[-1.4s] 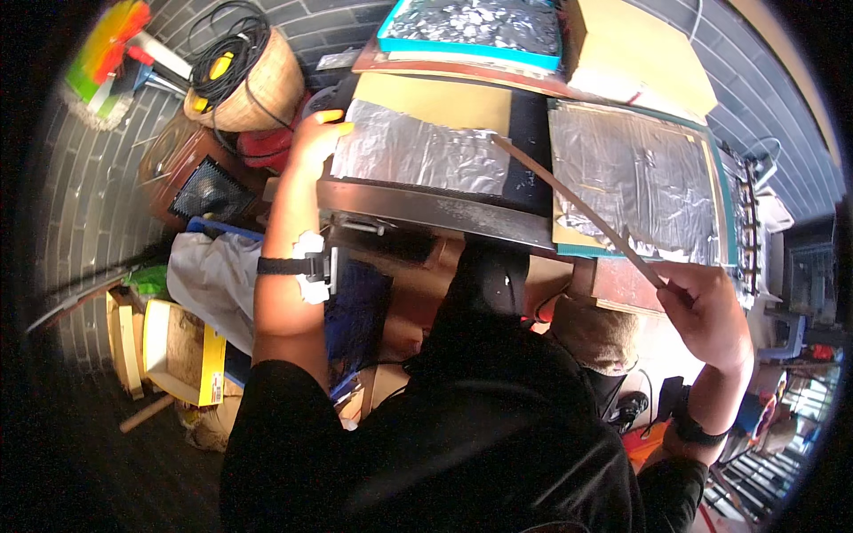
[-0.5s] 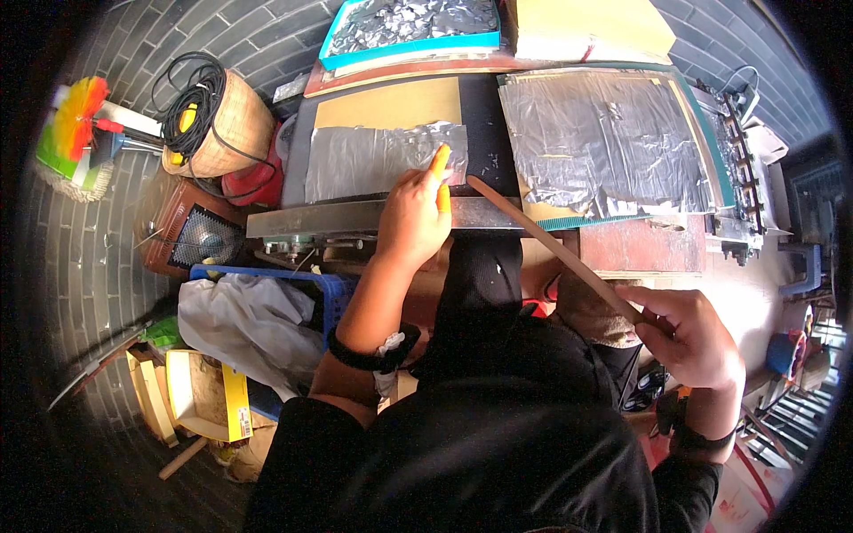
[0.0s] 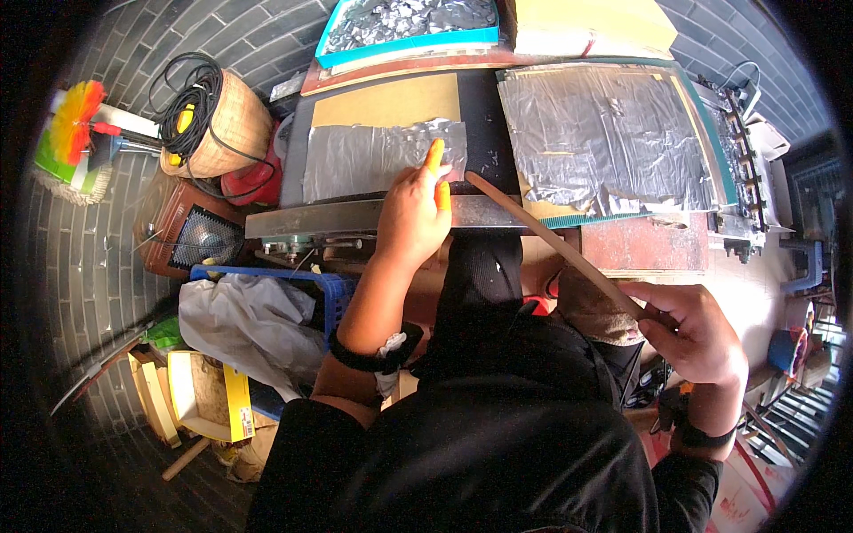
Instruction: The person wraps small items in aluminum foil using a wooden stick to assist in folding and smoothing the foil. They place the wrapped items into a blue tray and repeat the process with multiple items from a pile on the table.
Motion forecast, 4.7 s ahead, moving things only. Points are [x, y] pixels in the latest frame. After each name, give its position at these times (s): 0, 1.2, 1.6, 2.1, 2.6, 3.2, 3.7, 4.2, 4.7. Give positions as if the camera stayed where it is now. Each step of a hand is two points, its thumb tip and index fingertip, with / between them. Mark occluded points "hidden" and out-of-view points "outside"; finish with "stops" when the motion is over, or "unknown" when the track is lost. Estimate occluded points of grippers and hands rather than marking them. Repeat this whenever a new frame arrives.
long flat wooden stick: [560, 245] [551, 240] [547, 237] [587, 141] [567, 178] [573, 83] [539, 97] stops
left hand: [441, 185]/[437, 142] [440, 184]/[434, 138] [443, 183]/[441, 144] [439, 157]/[415, 115] [444, 162]/[407, 120] [437, 155]/[403, 120] [446, 168]/[406, 122] [447, 167]/[410, 120] [457, 169]/[439, 120]
right hand: [650, 328]/[629, 293] [642, 323]/[620, 285] [640, 318]/[615, 281] [680, 233]/[668, 211] [667, 234]/[652, 220] [677, 55]/[672, 48] [608, 43]/[619, 40] stops

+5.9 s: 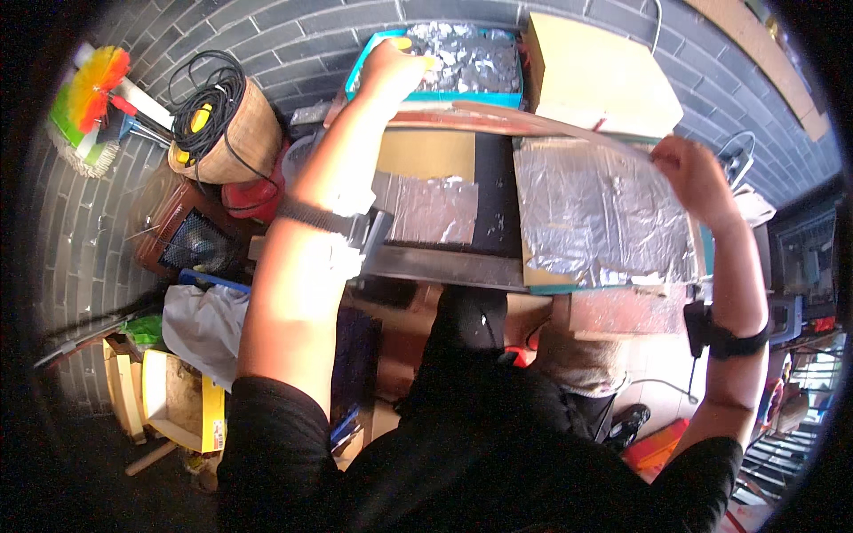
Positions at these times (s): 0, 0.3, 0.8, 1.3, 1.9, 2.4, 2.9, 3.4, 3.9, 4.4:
long flat wooden stick: [586, 135] [579, 130] [547, 266] [538, 274] [557, 263] [540, 284] [560, 260] [563, 288] [559, 296] [557, 293]
small foil scrap: hidden [452, 54] [441, 189] [449, 213] [448, 197] hidden hidden hidden hidden hidden
left hand: [430, 63]/[408, 45] [444, 47]/[423, 38] [427, 192]/[426, 182] [434, 205]/[432, 196] [454, 220]/[430, 179] [332, 196]/[329, 177] [327, 199]/[322, 184] [330, 181]/[329, 151] [444, 231]/[453, 191] [453, 235]/[461, 197]
right hand: [658, 161]/[659, 159] [652, 216]/[646, 217] [626, 325]/[611, 308] [620, 331]/[602, 314] [631, 329]/[618, 309] [629, 338]/[612, 318] [643, 319]/[624, 302] [652, 347]/[635, 327] [645, 362]/[624, 344] [637, 360]/[619, 342]

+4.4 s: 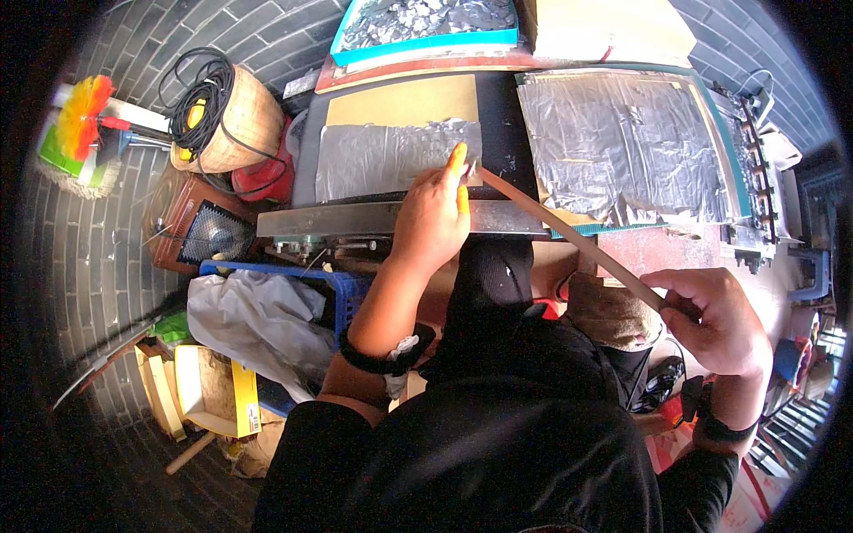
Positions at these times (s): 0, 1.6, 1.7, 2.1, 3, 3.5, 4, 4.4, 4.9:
long flat wooden stick: [578, 240] [565, 219] [565, 220] [651, 192] [664, 240] [660, 232] [674, 220] [693, 217] [709, 218]
left hand: [460, 186]/[462, 144] [324, 146]/[318, 121] [319, 143]/[319, 122] [374, 137]/[366, 115] [560, 156]/[549, 109] unknown
right hand: [672, 314]/[652, 294] [677, 296]/[649, 259] [671, 293]/[646, 259] [703, 304]/[699, 265] [706, 352]/[704, 318] [694, 335]/[692, 302] [685, 302]/[687, 267] [699, 296]/[703, 259] [710, 290]/[716, 255]

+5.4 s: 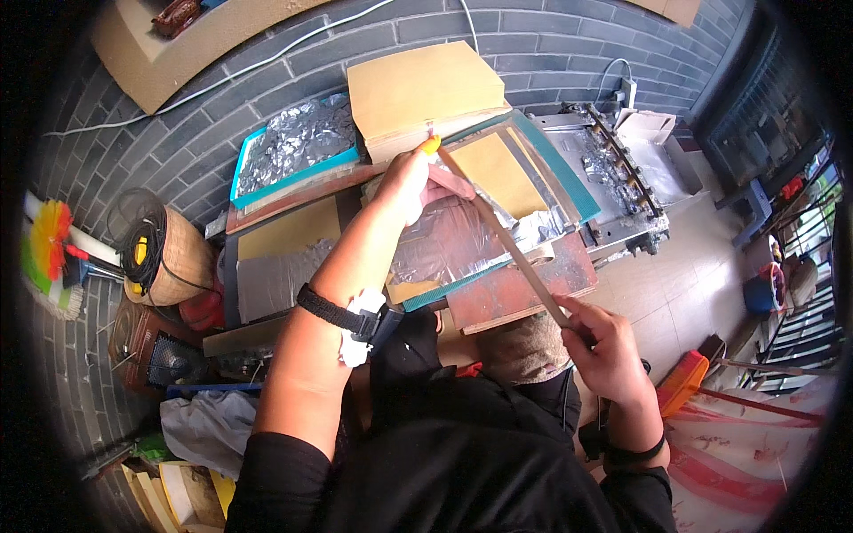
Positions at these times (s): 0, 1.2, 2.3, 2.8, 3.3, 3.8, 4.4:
long flat wooden stick: [507, 243] [572, 230] [569, 254] [518, 263] [545, 250] [510, 223] [505, 235]
large wrinkled foil sheet: [450, 207] [485, 193] [463, 194] [466, 178] [463, 214] stops
left hand: [441, 143]/[456, 157] [454, 202]/[439, 167] [439, 163]/[441, 150] [449, 147]/[448, 144] [463, 131]/[456, 111] [273, 200]/[272, 180] [214, 185]/[224, 173]
right hand: [571, 332]/[562, 299] [594, 293]/[589, 262] [625, 336]/[614, 306] [593, 337]/[577, 308] [603, 336]/[593, 305] [560, 305]/[555, 261] [542, 223]/[532, 210]

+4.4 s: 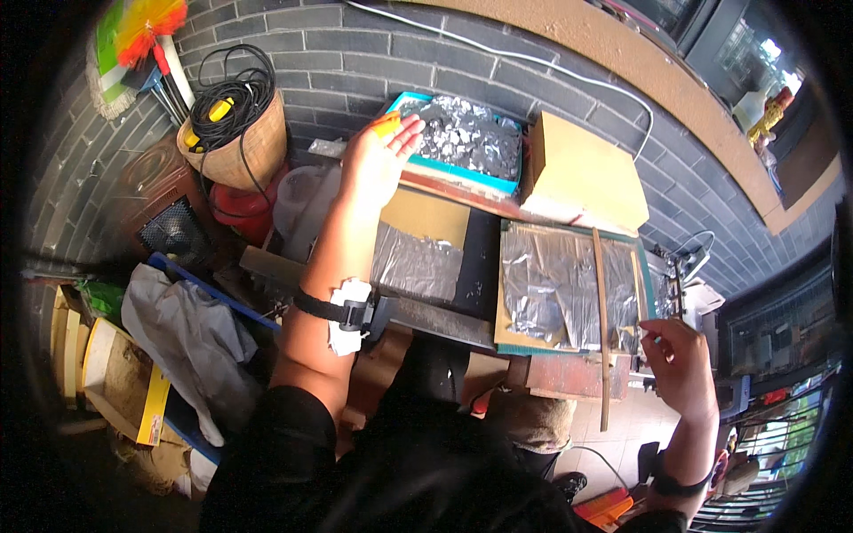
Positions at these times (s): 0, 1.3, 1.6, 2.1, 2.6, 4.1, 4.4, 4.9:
long crinkled foil strip: hidden [453, 112] [450, 118] [455, 102] [462, 76] [466, 153] [486, 157] [496, 190]
left hand: [387, 117]/[399, 113] [359, 129]/[378, 120] [358, 132]/[379, 119] [358, 129]/[378, 119] [355, 129]/[375, 120] [476, 124]/[468, 65] [468, 151]/[475, 65] [471, 171]/[486, 91]
right hand: [649, 341]/[645, 329] [472, 109]/[465, 105] [463, 118]/[467, 118] [469, 95]/[463, 92] [479, 62]/[468, 54] [544, 135]/[529, 123] [547, 108]/[498, 132] [545, 145]/[531, 145]

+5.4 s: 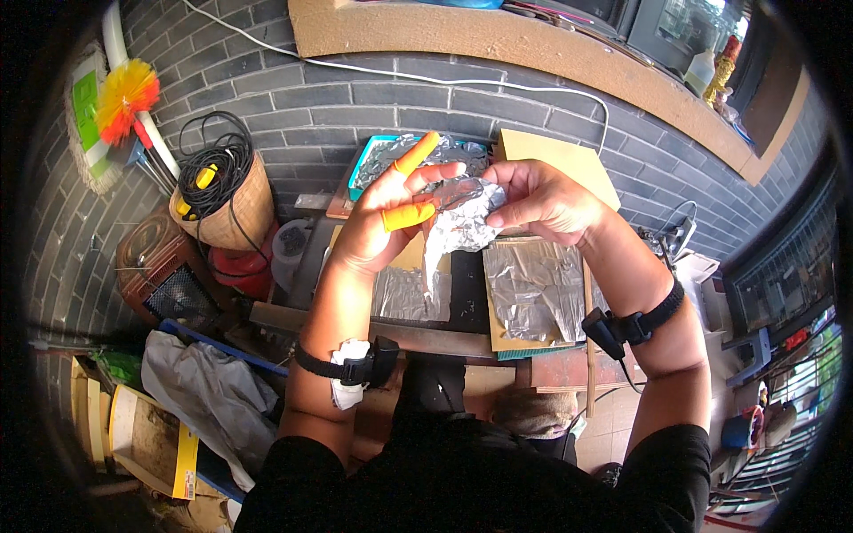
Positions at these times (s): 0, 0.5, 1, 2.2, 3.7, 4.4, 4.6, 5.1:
long crinkled foil strip: [462, 221] [480, 236] [493, 220] [489, 228] [428, 211] [400, 231] [403, 239] [394, 247]
left hand: [432, 203]/[434, 137] [461, 215]/[460, 150] [489, 191]/[480, 131] [469, 178]/[457, 126] [419, 153]/[423, 104] [348, 208]/[341, 187] [355, 222]/[350, 209] [351, 231]/[345, 224]
right hand: [495, 225]/[472, 195] [503, 195]/[494, 191] [504, 185]/[499, 184] [504, 197]/[498, 185] [439, 229]/[416, 205] [446, 247]/[451, 239] [446, 247]/[442, 233] [449, 237]/[442, 231]

